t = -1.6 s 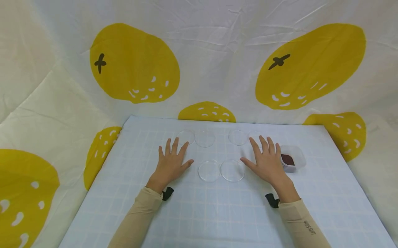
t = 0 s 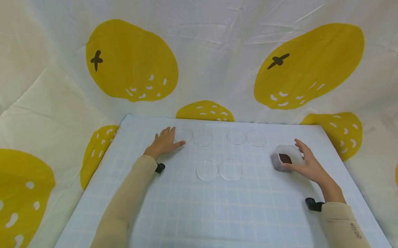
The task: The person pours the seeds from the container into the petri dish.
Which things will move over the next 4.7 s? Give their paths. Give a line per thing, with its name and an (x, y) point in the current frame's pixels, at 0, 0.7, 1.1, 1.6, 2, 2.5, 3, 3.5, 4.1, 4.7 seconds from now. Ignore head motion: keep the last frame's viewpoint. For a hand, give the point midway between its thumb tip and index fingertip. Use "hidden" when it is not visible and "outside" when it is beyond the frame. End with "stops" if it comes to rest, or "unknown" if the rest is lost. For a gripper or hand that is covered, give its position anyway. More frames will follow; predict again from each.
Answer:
clear plastic seed container: (286, 158) (287, 158) (286, 157) (282, 153) (269, 147) (244, 134) (223, 125) (206, 123) (193, 124) (190, 126)
right hand: (291, 152) (291, 156) (291, 157) (286, 152) (272, 145) (247, 134) (225, 125) (208, 122) (196, 122) (192, 122)

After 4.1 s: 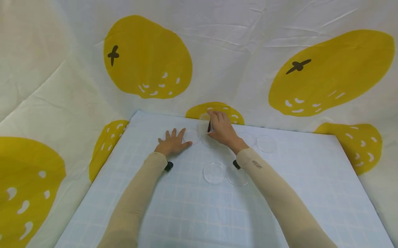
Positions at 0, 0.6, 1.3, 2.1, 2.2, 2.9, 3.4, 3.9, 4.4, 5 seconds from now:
right hand: (207, 123) (203, 123) (200, 122) (199, 121) (199, 121) (198, 121) (198, 121) (198, 120) (198, 120) (202, 121)

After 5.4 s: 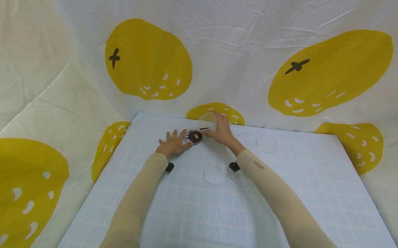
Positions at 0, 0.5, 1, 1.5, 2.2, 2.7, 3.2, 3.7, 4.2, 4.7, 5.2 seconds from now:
clear plastic seed container: (208, 123) (217, 125) (232, 129) (254, 139) (286, 152) (295, 158) stops
right hand: (208, 121) (218, 121) (235, 126) (258, 135) (292, 150) (301, 156) (303, 159) (305, 158) (306, 146) (282, 134) (247, 126)

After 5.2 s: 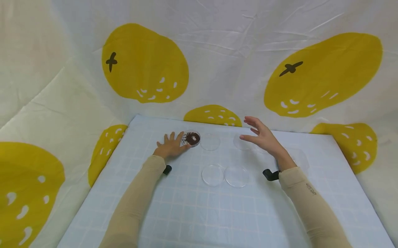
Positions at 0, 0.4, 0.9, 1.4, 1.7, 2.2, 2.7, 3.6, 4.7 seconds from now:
clear petri dish lid: (210, 142) (210, 142) (210, 142) (210, 142) (210, 142) (210, 142) (210, 141) (209, 140) (200, 132)
right hand: (243, 127) (228, 128) (217, 133) (211, 140) (212, 142) (213, 143) (212, 143) (211, 139) (199, 133)

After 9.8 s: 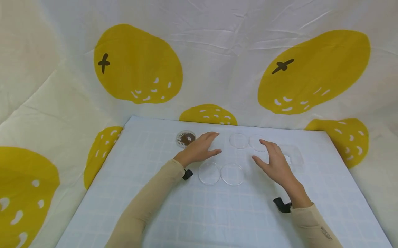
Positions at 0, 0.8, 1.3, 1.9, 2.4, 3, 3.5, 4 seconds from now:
clear plastic seed container: (289, 158) (289, 158) (288, 157) (288, 157) (286, 155) (280, 146) (272, 140) (262, 138)
left hand: (220, 143) (235, 137) stops
right hand: (258, 150) (290, 152) (295, 154) (294, 155) (292, 154) (283, 143) (274, 137) (266, 133)

